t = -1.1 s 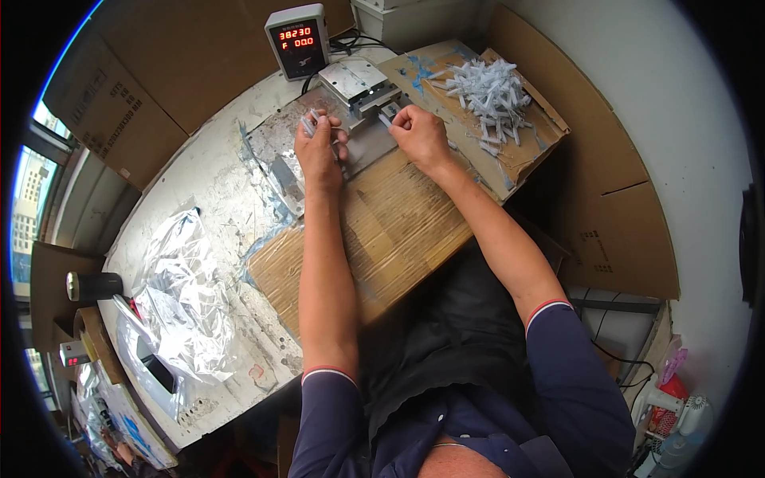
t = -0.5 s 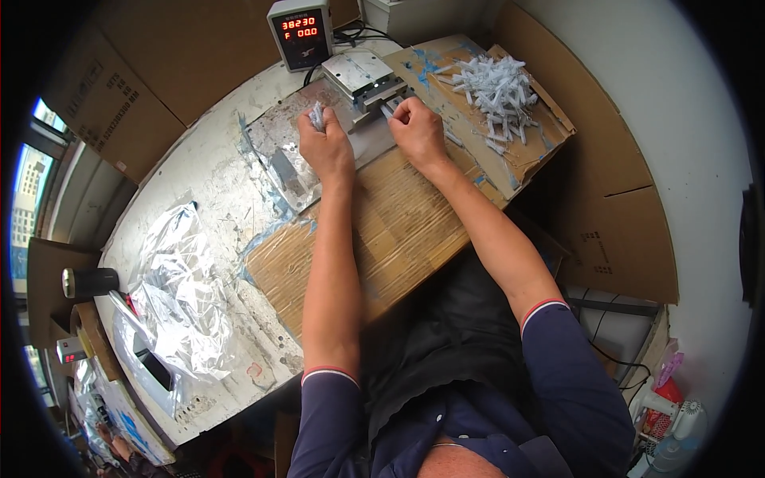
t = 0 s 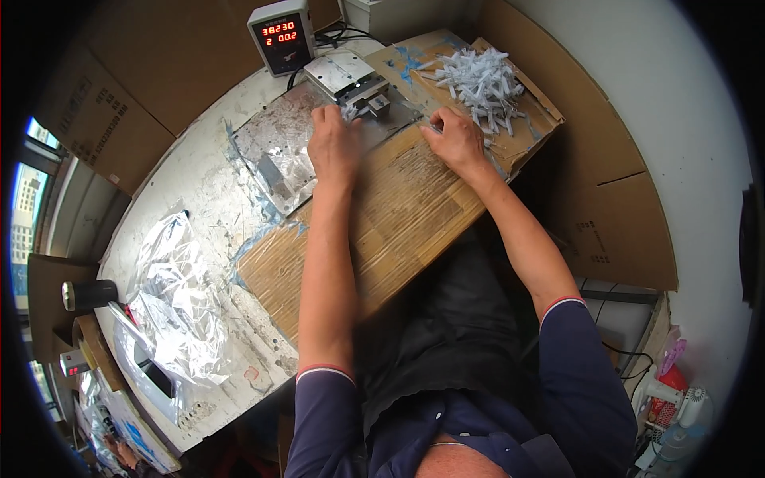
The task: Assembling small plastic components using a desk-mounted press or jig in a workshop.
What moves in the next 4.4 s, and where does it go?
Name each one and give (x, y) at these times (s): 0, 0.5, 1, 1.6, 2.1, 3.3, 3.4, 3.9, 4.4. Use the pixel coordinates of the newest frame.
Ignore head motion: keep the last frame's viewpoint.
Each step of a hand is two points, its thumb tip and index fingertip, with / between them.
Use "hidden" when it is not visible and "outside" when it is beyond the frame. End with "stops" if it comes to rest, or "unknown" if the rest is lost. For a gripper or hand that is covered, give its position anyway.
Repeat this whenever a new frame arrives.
bunch of small translucent plastic tubes: (306, 118) (310, 117) (313, 117) (290, 118) (313, 116) hidden hidden (300, 115) (303, 114)
small translucent plastic tube: (426, 127) (437, 133) (419, 150) (374, 120) (371, 112) (355, 111) (348, 113) (327, 101) (340, 105)
left hand: (359, 121)/(339, 113) (354, 119)/(343, 110) (325, 113)/(325, 107) (305, 110)/(307, 118) (323, 110)/(316, 118) (345, 122)/(339, 114) (346, 118)/(337, 113) (315, 109)/(319, 102) (320, 109)/(330, 105)
right hand: (425, 126)/(436, 123) (440, 139)/(445, 131) (431, 137)/(424, 135) (387, 130)/(389, 130) (377, 121)/(382, 121) (463, 129)/(466, 129) (457, 129)/(461, 127) (456, 147)/(461, 143) (460, 147)/(463, 147)

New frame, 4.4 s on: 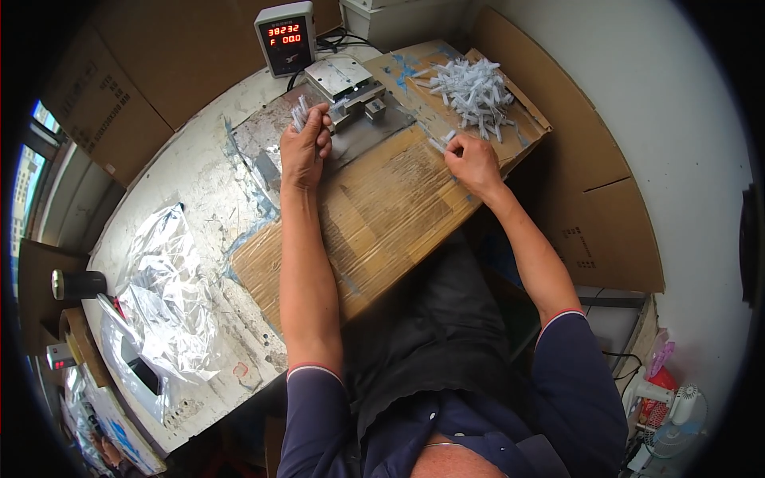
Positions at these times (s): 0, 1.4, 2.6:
bunch of small translucent plastic tubes: (300, 114) (353, 108) (372, 117)
small translucent plastic tube: (337, 106) (387, 101) hidden
small translucent plastic tube: (436, 146) (420, 148) (420, 148)
small translucent plastic tube: (449, 136) (409, 116) (403, 118)
left hand: (317, 110)/(326, 106) (368, 111)/(372, 106) (385, 124)/(389, 122)
right hand: (450, 151)/(452, 151) (422, 123)/(420, 122) (457, 156)/(458, 156)

